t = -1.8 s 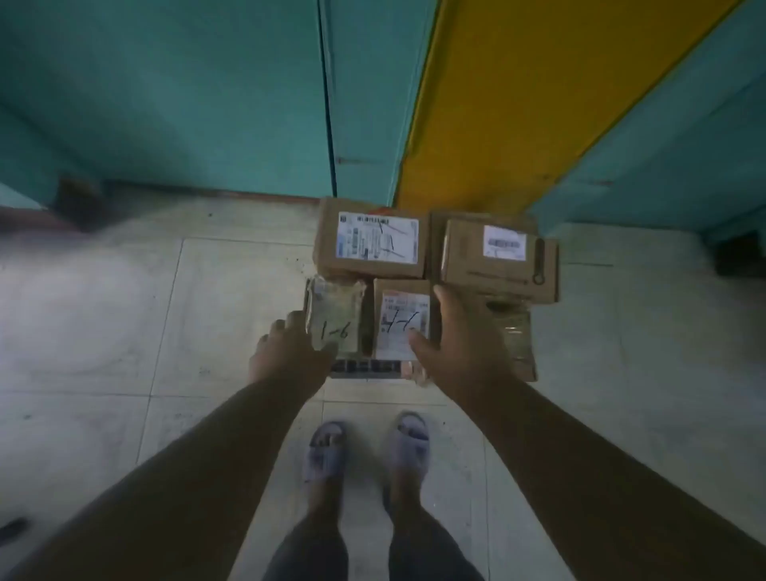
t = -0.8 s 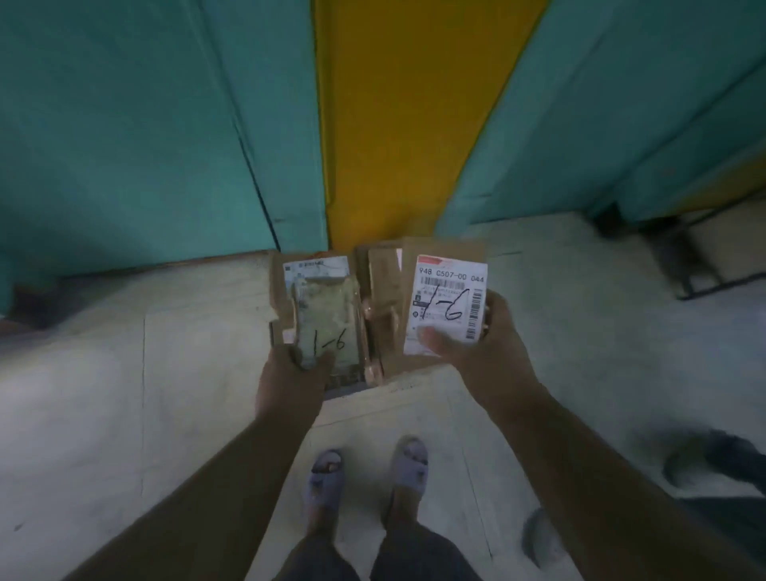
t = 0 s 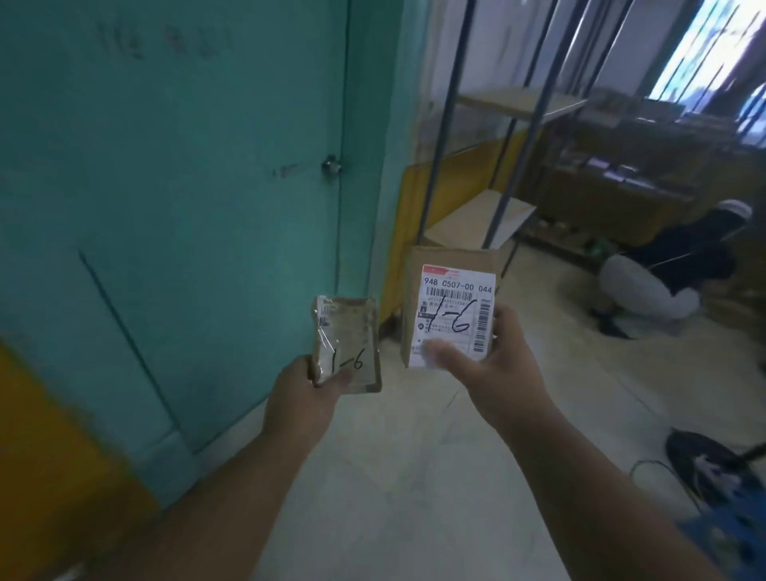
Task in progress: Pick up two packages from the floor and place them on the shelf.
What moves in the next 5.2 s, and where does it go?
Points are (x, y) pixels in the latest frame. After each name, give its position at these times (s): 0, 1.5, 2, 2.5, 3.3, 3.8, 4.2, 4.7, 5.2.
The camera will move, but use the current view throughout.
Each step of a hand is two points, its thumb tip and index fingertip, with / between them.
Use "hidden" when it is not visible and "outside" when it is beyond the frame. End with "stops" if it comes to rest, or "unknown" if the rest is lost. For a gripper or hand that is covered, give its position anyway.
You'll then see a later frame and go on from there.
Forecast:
small tape-wrapped package marked 1-6: (346, 343) (639, 98) (581, 66) (546, 84) (544, 95) (544, 95) hidden hidden hidden
cardboard box with white label marked 1-6: (451, 309) (699, 94) (639, 60) (604, 60) (588, 81) (652, 78) hidden hidden hidden
left hand: (351, 365)/(333, 376) (641, 107)/(632, 113) (591, 75)/(579, 85) (555, 82)/(550, 96) (581, 101)/(576, 96) (614, 164)/(606, 166) (605, 251)/(593, 259) (542, 458)/(527, 489) outside
right hand: (432, 352)/(464, 314) (693, 106)/(707, 92) (632, 75)/(626, 63) (593, 68)/(578, 67) (573, 67)/(559, 62) (664, 101)/(645, 77) (642, 181)/(616, 148) (560, 375)/(508, 335) (200, 477)/(133, 399)

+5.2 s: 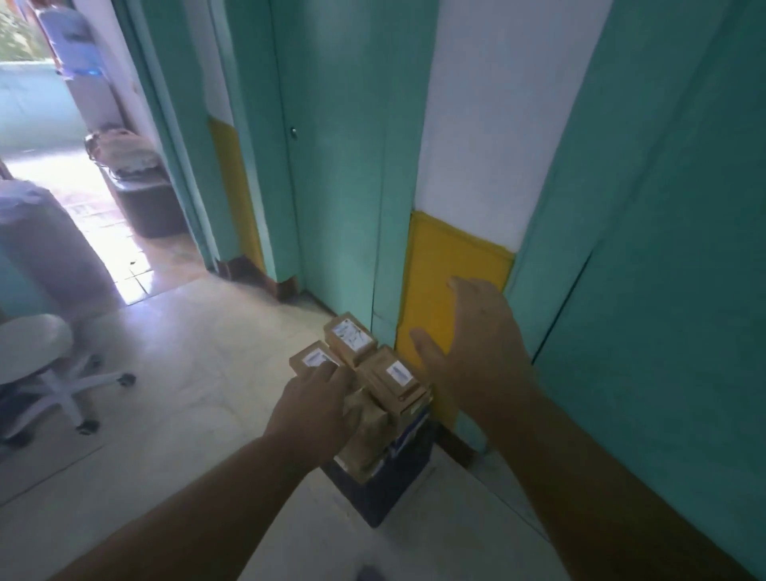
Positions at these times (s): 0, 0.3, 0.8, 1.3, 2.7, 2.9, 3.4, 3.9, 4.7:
olive taped package with small sticker marked 1-7: (366, 422) (366, 422) (366, 422) (366, 422) (335, 291) (333, 279) (325, 327) (343, 362) (349, 342)
flat printed cardboard box with barcode label: (394, 380) (394, 380) (394, 380) (394, 380) (394, 380) (394, 380) (394, 380) (393, 378) (425, 346)
left hand: (370, 402)/(361, 372) (324, 312)/(323, 294) (321, 315)/(323, 311) (337, 390)/(343, 382) (300, 262)/(312, 263) (302, 256)/(311, 267) (313, 309)/(320, 309) (337, 346)/(342, 351) (342, 324)/(349, 324)
right hand: (414, 328)/(451, 280) (345, 253)/(376, 223) (338, 283)/(370, 270) (361, 380)/(383, 375) (329, 263)/(337, 272) (319, 262)/(329, 275) (355, 361)/(372, 365) (388, 392)/(426, 377) (412, 365)/(420, 376)

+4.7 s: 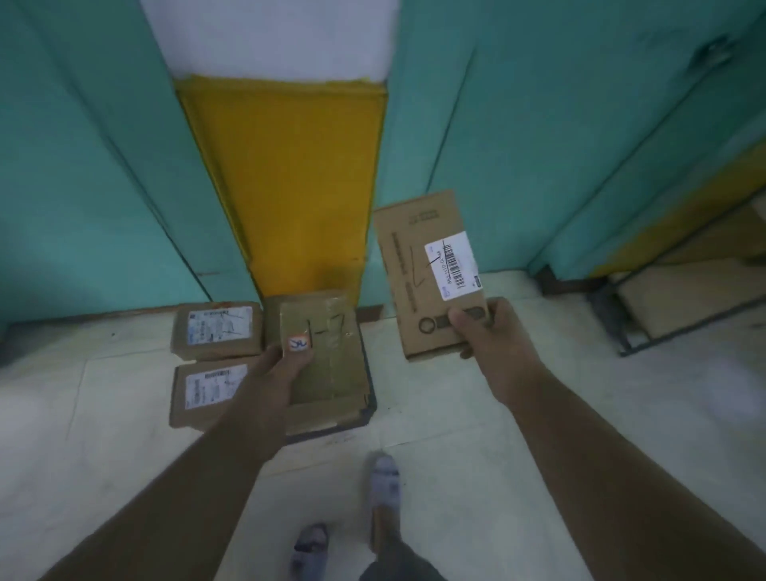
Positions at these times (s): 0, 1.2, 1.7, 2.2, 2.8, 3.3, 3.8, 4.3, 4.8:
olive taped package with small sticker marked 1-7: (320, 350) outside outside outside outside outside outside outside hidden
flat printed cardboard box with barcode label: (432, 276) outside outside outside outside outside outside outside hidden
left hand: (312, 344)/(312, 334) outside outside outside outside outside outside outside outside
right hand: (450, 310)/(466, 312) outside outside outside outside outside outside outside outside

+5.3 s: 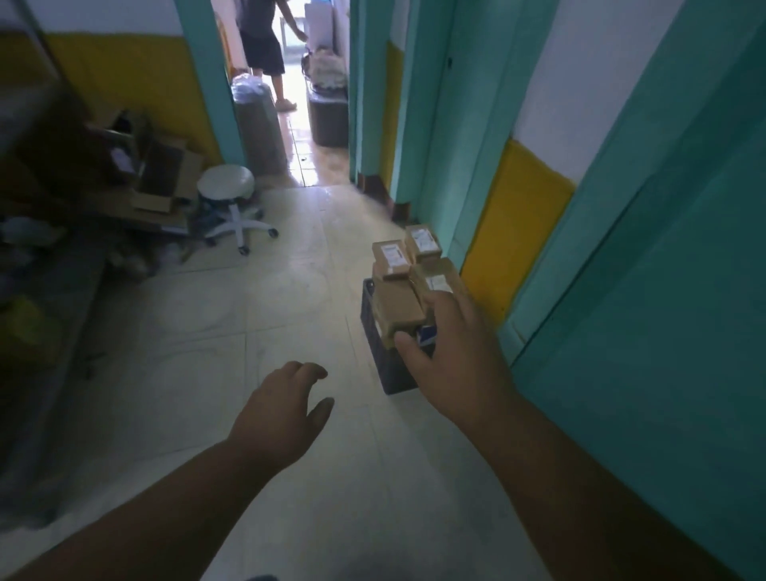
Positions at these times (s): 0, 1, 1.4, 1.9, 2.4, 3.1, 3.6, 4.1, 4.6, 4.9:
flat cardboard box marked 1-8 with small pink sticker: (391, 258) (391, 258) (391, 258) (391, 258) (390, 251) (377, 244) (364, 264) (357, 244) (359, 197) (372, 233)
flat cardboard box marked 1-8: (399, 303) (399, 303) (399, 303) (399, 303) (399, 303) (399, 303) (399, 303) (395, 269) (360, 215) (342, 258)
left hand: (331, 400)/(324, 373) (383, 193)/(386, 190) (378, 199)/(384, 199) (377, 235)/(382, 233) (378, 233)/(379, 234) (365, 238)/(366, 245) (353, 261)/(355, 261) (343, 238)/(348, 241) (338, 184)/(355, 189) (357, 216)/(366, 218)
right hand: (396, 331)/(418, 294) (411, 160)/(427, 160) (397, 179)/(410, 181) (386, 244)/(396, 250) (388, 254)/(396, 257) (380, 251)/(377, 253) (376, 307)/(394, 299) (385, 272)/(399, 272) (359, 209)/(368, 204) (329, 250)/(346, 261)

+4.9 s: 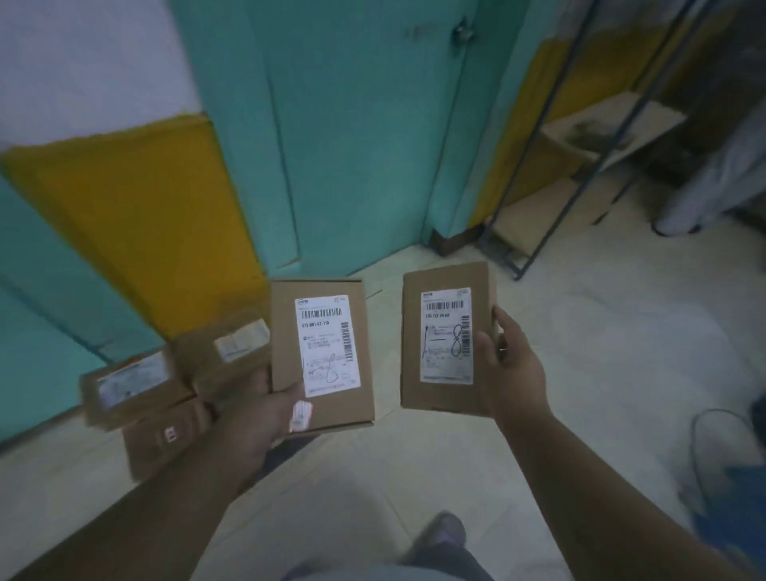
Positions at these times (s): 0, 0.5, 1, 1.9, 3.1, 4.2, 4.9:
flat cardboard box marked 1-8 with small pink sticker: (322, 353) (518, 264) (664, 215) outside (634, 198) (551, 219) (614, 181)
flat cardboard box marked 1-8: (448, 340) (654, 254) outside outside (658, 195) (555, 214) (624, 177)
left hand: (307, 376)/(309, 359) (513, 274)/(501, 266) (648, 223)/(645, 217) (759, 158)/(752, 158) (628, 212)/(627, 214) (559, 231)/(551, 230) (631, 226)/(617, 226)
right hand: (484, 333)/(495, 301) (697, 255)/(706, 236) outside outside (668, 188)/(661, 187) (569, 208)/(565, 204) (642, 198)/(629, 194)

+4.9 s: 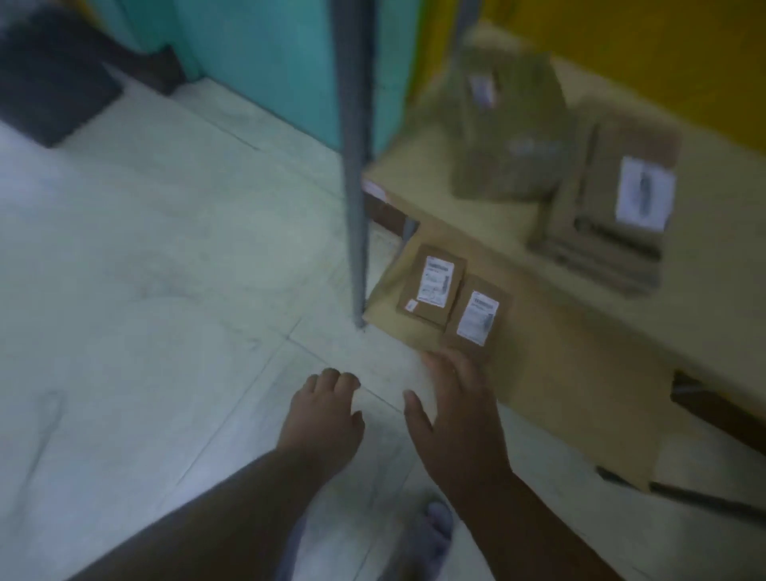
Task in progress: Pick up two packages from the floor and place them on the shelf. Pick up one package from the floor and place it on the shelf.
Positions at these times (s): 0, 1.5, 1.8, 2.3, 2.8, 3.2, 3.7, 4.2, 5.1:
left hand: (362, 411)/(359, 379) outside outside outside outside outside outside unknown

